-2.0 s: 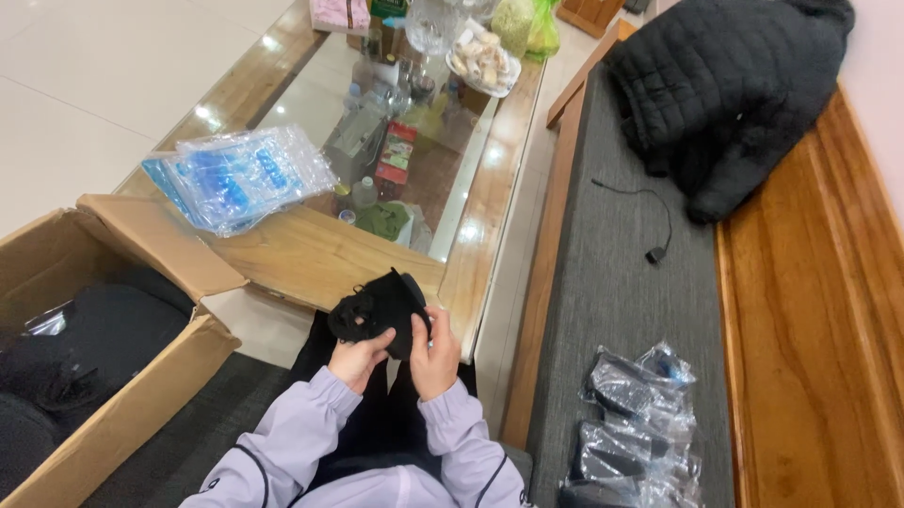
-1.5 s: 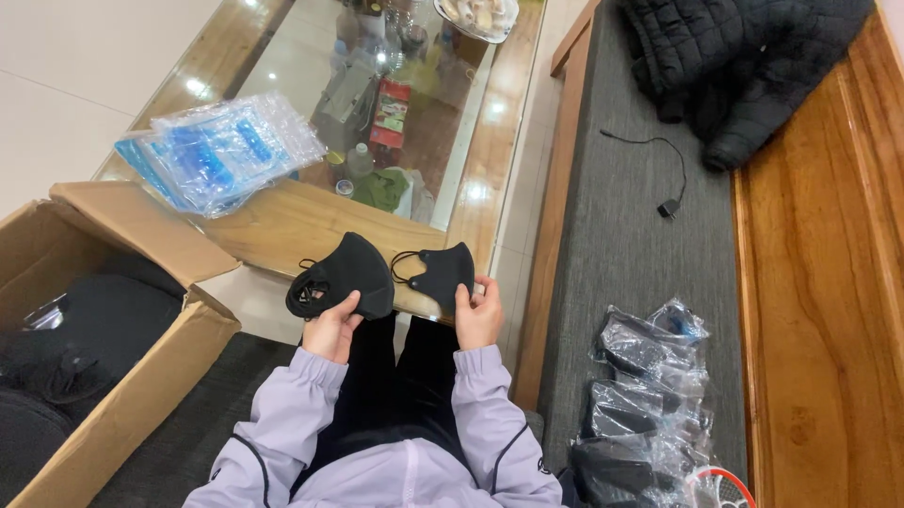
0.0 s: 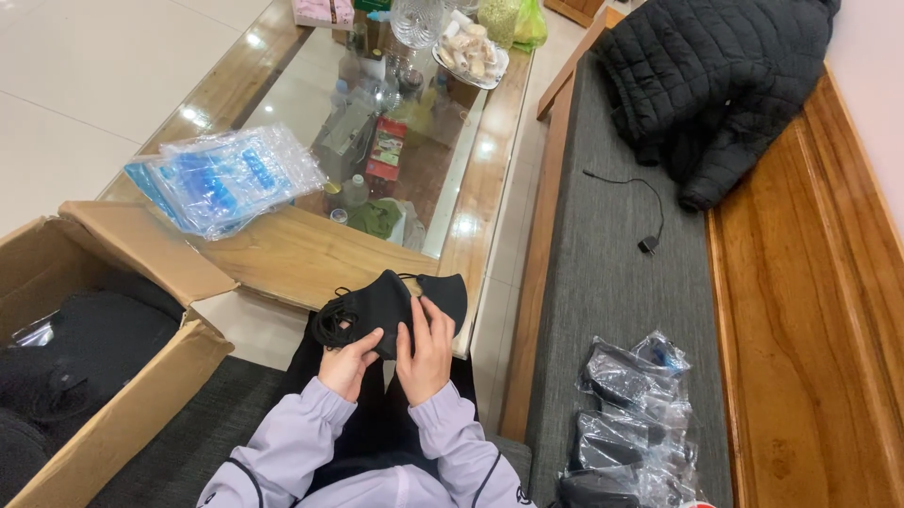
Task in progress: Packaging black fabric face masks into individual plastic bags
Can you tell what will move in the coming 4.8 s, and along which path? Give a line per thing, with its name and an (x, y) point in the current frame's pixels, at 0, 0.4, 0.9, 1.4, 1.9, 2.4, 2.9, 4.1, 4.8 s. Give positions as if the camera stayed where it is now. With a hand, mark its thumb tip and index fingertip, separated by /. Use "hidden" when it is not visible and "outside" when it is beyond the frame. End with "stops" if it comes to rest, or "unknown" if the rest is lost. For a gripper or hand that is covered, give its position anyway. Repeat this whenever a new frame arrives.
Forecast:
stack of black face masks: (367, 315) (359, 316) (344, 312) (350, 314) (364, 320) (361, 321) (350, 320) stops
black face mask: hidden (388, 303) (435, 298) (439, 301) (443, 302) (443, 302) (443, 302) hidden hidden
black face mask: hidden hidden hidden hidden hidden hidden (381, 311) (432, 294) (438, 297)
left hand: (387, 329)/(358, 312) (386, 327)/(363, 307) (356, 328)/(333, 309) (365, 333)/(345, 315) (382, 337)/(362, 317) (378, 340)/(368, 321) (376, 337)/(363, 323) (363, 335)/(357, 319) (362, 334)/(356, 318)
right hand: (403, 324)/(415, 296) (403, 325)/(405, 318) (450, 315)/(453, 318) (452, 318)/(469, 304) (394, 332)/(408, 304) (389, 337)/(404, 302) (389, 338)/(390, 330) (447, 310)/(456, 307) (447, 316)/(474, 299)

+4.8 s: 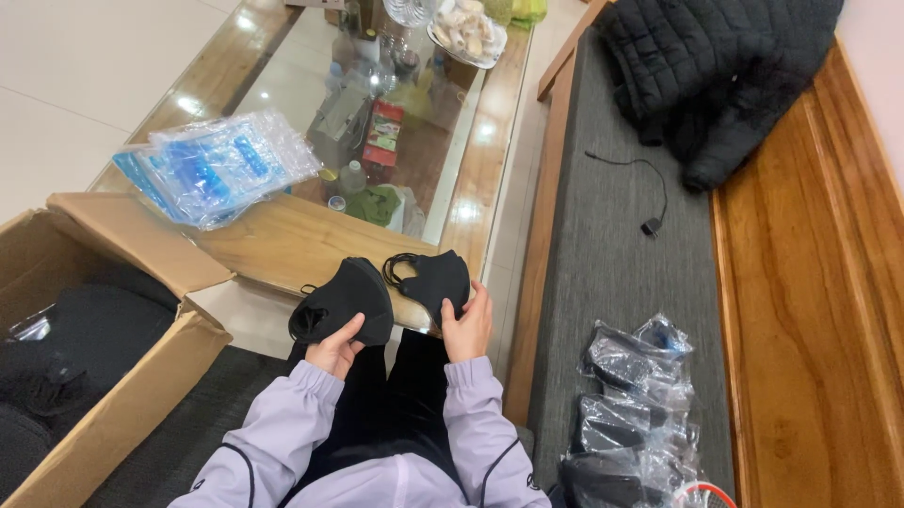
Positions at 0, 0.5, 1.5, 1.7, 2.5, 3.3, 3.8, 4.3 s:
black face mask: hidden hidden hidden hidden (379, 292) (375, 289) (373, 287) (430, 276)
left hand: (362, 321)/(356, 305) (365, 315)/(362, 303) (393, 321)/(370, 307) (387, 316)/(365, 304) (376, 315)/(356, 306) (376, 313)/(359, 306) (380, 312)/(362, 301) (359, 316)/(349, 301)
right hand: (448, 302)/(475, 284) (435, 303)/(441, 287) (391, 308)/(401, 277) (389, 312)/(397, 284) (380, 318)/(387, 318) (388, 315)/(389, 294) (381, 316)/(382, 309) (446, 298)/(450, 295)

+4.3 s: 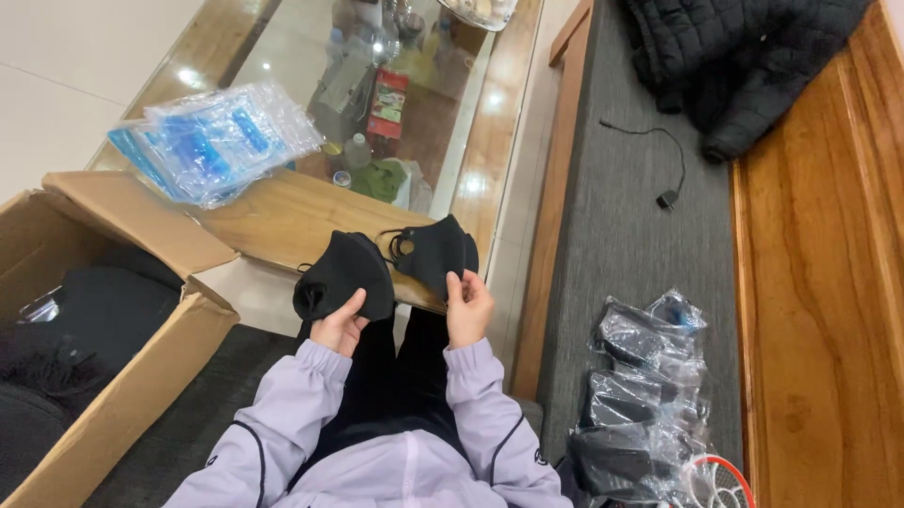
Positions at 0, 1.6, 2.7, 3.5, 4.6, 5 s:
stack of black face masks: (346, 279) (362, 279) (355, 278) (352, 296) (345, 280) (346, 285)
left hand: (365, 295)/(355, 280) (384, 291)/(365, 276) (376, 288)/(364, 277) (380, 307)/(376, 286) (362, 290)/(360, 283) (361, 292)/(355, 279)

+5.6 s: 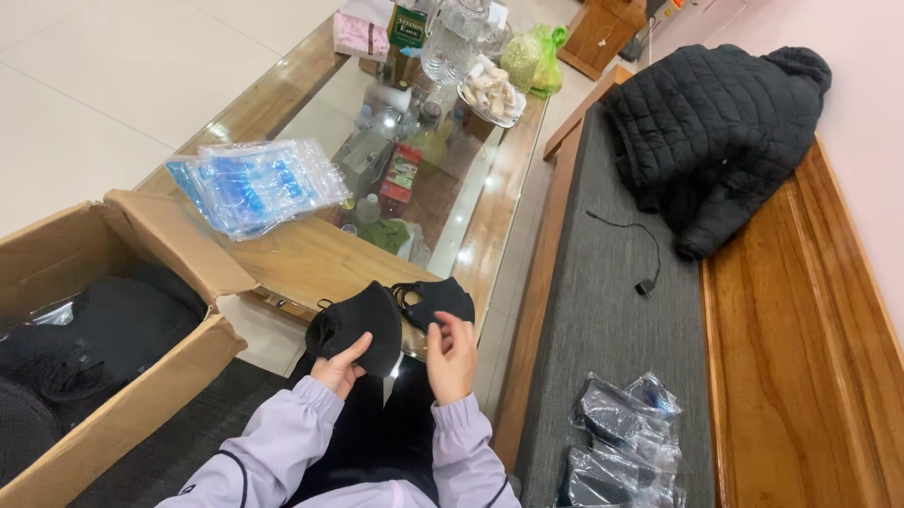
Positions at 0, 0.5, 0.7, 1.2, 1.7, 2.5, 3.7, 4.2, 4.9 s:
black face mask: hidden hidden hidden (382, 314) (395, 315) (441, 307) stops
left hand: (371, 337)/(363, 327) (388, 342)/(376, 336) (392, 342)/(377, 338) (372, 339)/(371, 331) (368, 335)/(360, 325) (367, 337)/(356, 328) (385, 351)/(373, 337) (391, 352)/(375, 335) (377, 344)/(364, 329)
right hand: (434, 327)/(438, 315) (395, 330)/(406, 301) (394, 329)/(403, 299) (387, 338)/(390, 331) (425, 326)/(432, 319) (442, 326)/(472, 306) (391, 332)/(412, 297) (393, 328)/(397, 324) (396, 335)/(397, 329)

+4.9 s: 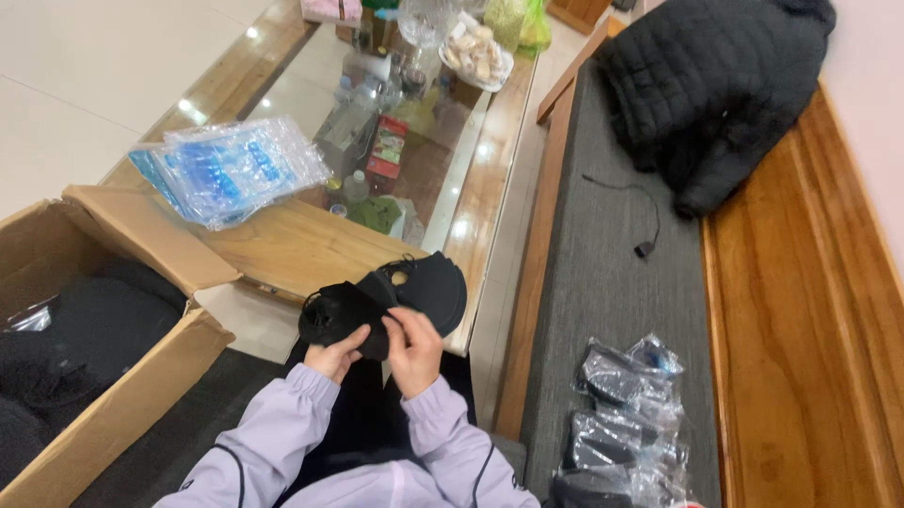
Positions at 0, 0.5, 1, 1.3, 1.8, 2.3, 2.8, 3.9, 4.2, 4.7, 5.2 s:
stack of black face masks: (340, 317) (343, 311) (349, 316) (358, 321) (353, 325) (345, 322) (339, 312) (351, 316) (357, 319) (357, 329) (336, 315)
black face mask: (374, 301) (430, 286) (432, 285) (436, 287) (436, 287) (436, 287) hidden hidden hidden hidden hidden
black face mask: hidden hidden hidden hidden hidden (368, 309) (423, 287) (437, 284) stops
left hand: (371, 325)/(357, 310) (358, 322)/(346, 306) (365, 325)/(351, 306) (378, 330)/(367, 316) (381, 330)/(368, 323) (378, 331)/(363, 313) (356, 321)/(341, 308) (366, 322)/(352, 303) (372, 335)/(359, 312) (386, 337)/(374, 327) (363, 322)/(350, 309)
right hand: (386, 316)/(387, 310) (446, 303)/(451, 300) (439, 303)/(453, 287) (388, 311)/(404, 280) (381, 315)/(386, 308) (387, 318)/(388, 312) (439, 296)/(440, 295) (399, 306)/(416, 284) (385, 316)/(404, 283) (390, 308)/(392, 296) (377, 322)/(377, 315)

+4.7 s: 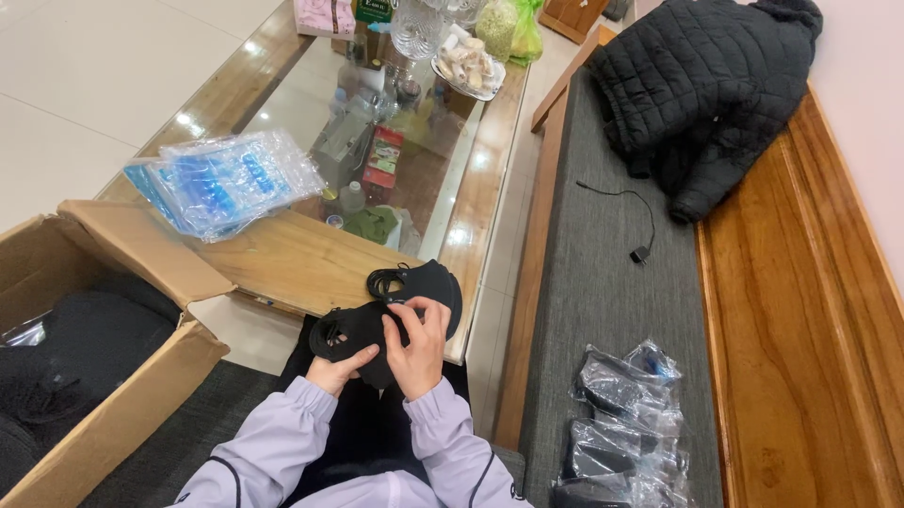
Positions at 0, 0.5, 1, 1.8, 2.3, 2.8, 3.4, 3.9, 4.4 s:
stack of black face masks: (355, 337) (333, 324) (334, 317) (342, 322) (354, 328) (359, 341) (339, 329) (346, 334) (337, 319)
black face mask: hidden (366, 307) (405, 284) (425, 293) (430, 294) (430, 294) (430, 294) (430, 294) hidden
black face mask: hidden hidden hidden hidden hidden hidden (369, 312) (373, 313) (422, 291)
left hand: (384, 345)/(371, 336) (360, 331)/(348, 318) (348, 326)/(334, 324) (356, 333)/(340, 313) (373, 339)/(359, 318) (384, 348)/(374, 334) (364, 334)/(357, 320) (365, 340)/(356, 320) (351, 331)/(346, 320)
right hand: (386, 316)/(388, 304) (373, 331)/(373, 323) (426, 308)/(426, 305) (436, 311)/(444, 299) (383, 323)/(400, 289) (389, 318)/(395, 288) (375, 331)/(377, 322) (402, 316)/(403, 308) (435, 306)/(445, 298)

